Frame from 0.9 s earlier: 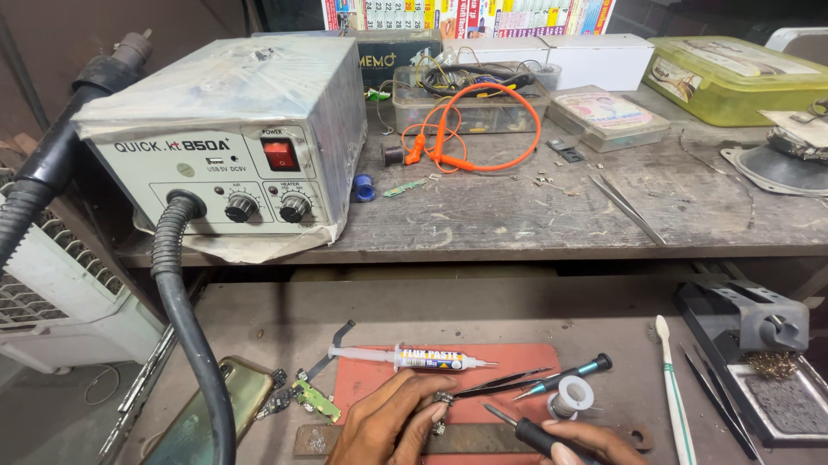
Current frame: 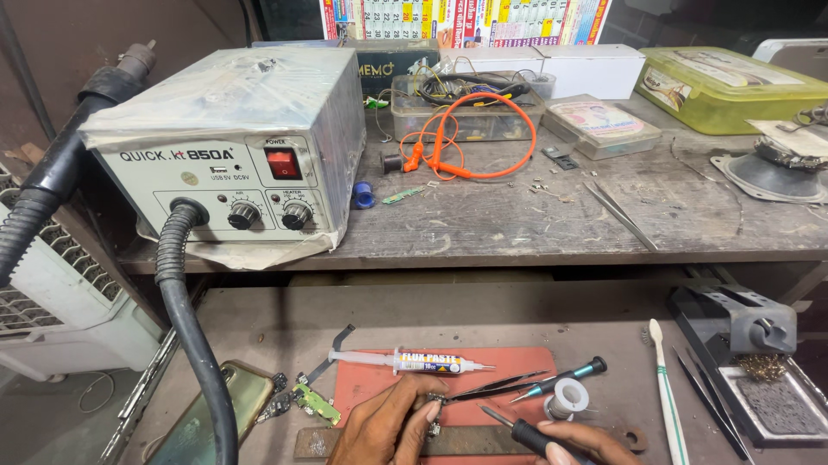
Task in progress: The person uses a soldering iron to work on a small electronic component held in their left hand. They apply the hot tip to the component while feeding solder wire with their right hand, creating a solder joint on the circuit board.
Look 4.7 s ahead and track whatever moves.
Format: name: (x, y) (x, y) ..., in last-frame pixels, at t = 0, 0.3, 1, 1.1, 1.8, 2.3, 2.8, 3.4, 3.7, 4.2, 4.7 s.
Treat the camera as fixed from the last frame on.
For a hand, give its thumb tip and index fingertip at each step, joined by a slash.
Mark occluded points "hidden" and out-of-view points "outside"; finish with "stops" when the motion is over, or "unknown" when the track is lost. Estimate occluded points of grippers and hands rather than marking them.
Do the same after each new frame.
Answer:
soldering iron with blue-black handle: (536, 439) (538, 440) (538, 440) (538, 440) (539, 443) (539, 445) outside (544, 459) (547, 453) (548, 453) (539, 453)
small dark circuit board: (435, 411) (436, 409) (434, 413) (433, 412) (435, 413) (446, 422) (452, 419) (456, 421) (453, 422) (444, 444) (348, 408)
left hand: (430, 404)/(437, 390) (431, 405)/(438, 389) (428, 405)/(435, 394) (427, 402)/(434, 391) (428, 410)/(432, 389) (445, 426)/(444, 403) (441, 420)/(447, 397) (442, 425)/(452, 398) (455, 441)/(458, 404) outside/(458, 428) (347, 428)/(352, 383)
right hand: (551, 441)/(555, 429) (552, 441)/(555, 431) (552, 439)/(557, 431) (552, 439)/(556, 430) (555, 442)/(558, 432) (552, 448)/(553, 433) outside/(563, 447) (555, 458)/(561, 447) (560, 454)/(563, 441) (560, 459)/(560, 442) (549, 463)/(550, 442)

